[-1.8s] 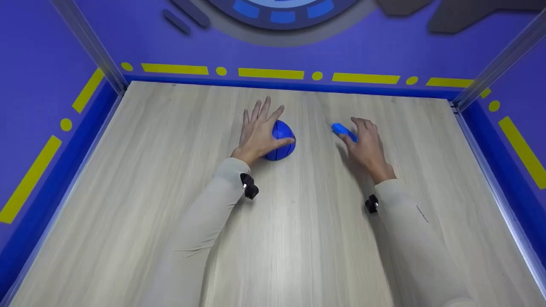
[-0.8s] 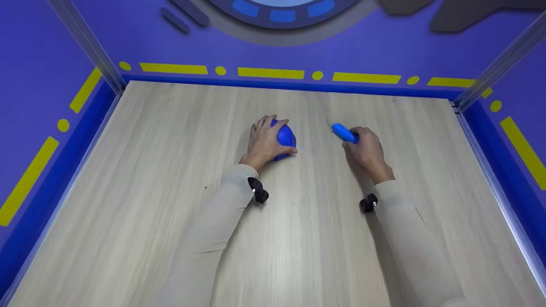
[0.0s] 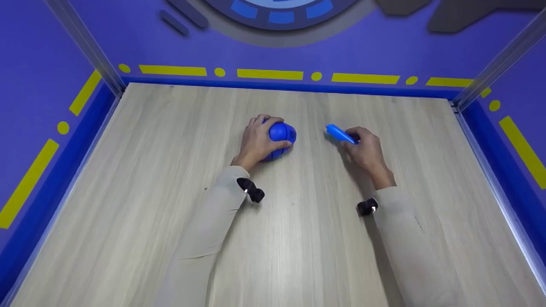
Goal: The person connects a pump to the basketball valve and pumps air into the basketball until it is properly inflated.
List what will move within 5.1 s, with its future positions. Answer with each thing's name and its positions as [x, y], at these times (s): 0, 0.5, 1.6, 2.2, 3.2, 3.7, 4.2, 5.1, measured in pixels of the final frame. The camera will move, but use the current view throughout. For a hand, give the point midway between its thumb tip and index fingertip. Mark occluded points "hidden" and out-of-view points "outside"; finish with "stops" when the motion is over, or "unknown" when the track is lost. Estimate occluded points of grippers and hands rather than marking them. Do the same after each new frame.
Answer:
blue hand pump with black plunger: [345, 136] [340, 133] [330, 137] [326, 138] [322, 138] stops
left hand: [291, 135] [288, 129] [278, 133] [279, 133] [277, 133] [282, 134] stops
right hand: [347, 141] [343, 138] [332, 142] [326, 140] [324, 140] stops

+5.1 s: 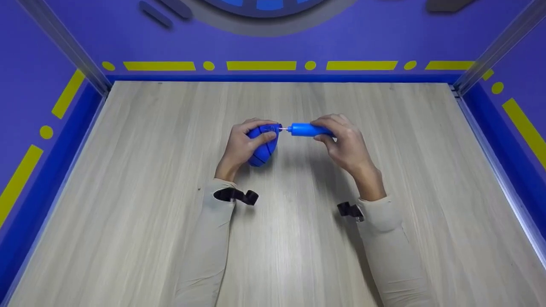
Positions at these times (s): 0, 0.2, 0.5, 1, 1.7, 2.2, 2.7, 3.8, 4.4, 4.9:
small blue basketball: [263, 143] [263, 144] [263, 144] [264, 143] [267, 145] [267, 145] [264, 144] [252, 141] [256, 143] [256, 144]
blue hand pump with black plunger: [315, 130] [315, 131] [315, 131] [314, 132] [312, 133] [311, 133] [308, 133] [297, 129] stops
left hand: [278, 132] [279, 132] [280, 133] [279, 133] [283, 135] [283, 135] [281, 134] [267, 129] [273, 130] [280, 129]
right hand: [317, 133] [317, 133] [316, 133] [315, 133] [312, 134] [310, 133] [308, 136] [326, 136] [331, 133] [330, 134]

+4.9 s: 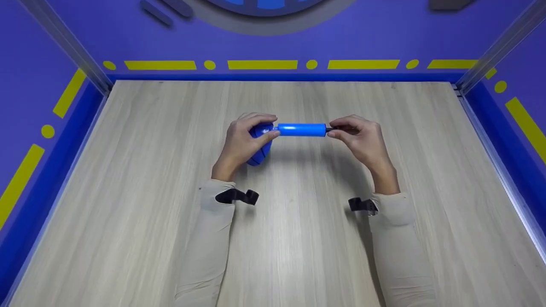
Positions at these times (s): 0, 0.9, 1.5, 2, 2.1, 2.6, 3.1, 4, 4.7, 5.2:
left hand: [281, 128] [315, 134] [327, 134] [330, 135] [330, 135] [331, 134] [336, 138] [335, 138] [333, 135] [339, 139]
right hand: [332, 133] [332, 133] [336, 134] [338, 134] [338, 134] [339, 134] [343, 139] [349, 138] [372, 134] [348, 138]

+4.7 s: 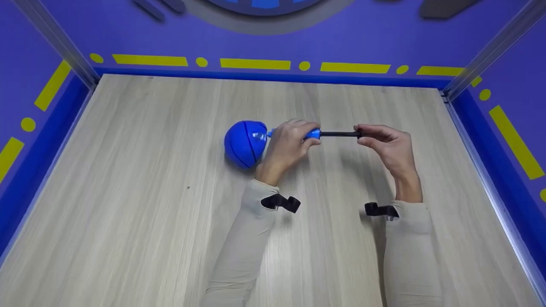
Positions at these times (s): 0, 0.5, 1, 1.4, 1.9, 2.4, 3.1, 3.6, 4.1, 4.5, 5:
right hand: [362, 137] [338, 140] [366, 136] [356, 137] [337, 140] [371, 136] [339, 140] [359, 137] [361, 133] [334, 138] [337, 136]

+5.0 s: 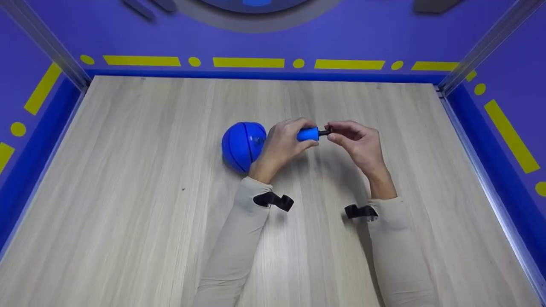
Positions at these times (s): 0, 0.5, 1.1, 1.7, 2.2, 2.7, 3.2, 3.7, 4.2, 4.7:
right hand: [332, 134] [336, 134] [357, 130] [330, 135] [363, 130] [329, 135] [363, 129] [331, 133] [358, 128] [337, 132]

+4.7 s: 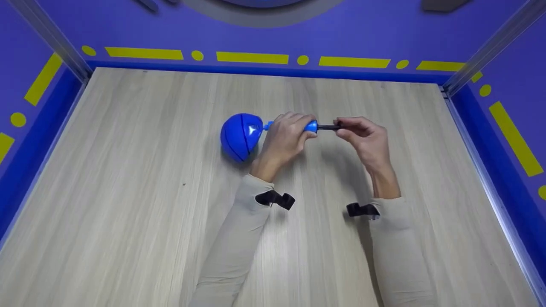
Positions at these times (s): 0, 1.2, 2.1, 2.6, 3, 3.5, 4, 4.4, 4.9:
right hand: [341, 130] [339, 127] [366, 124] [331, 130] [351, 127] [340, 128] [338, 126] [356, 124] [327, 128]

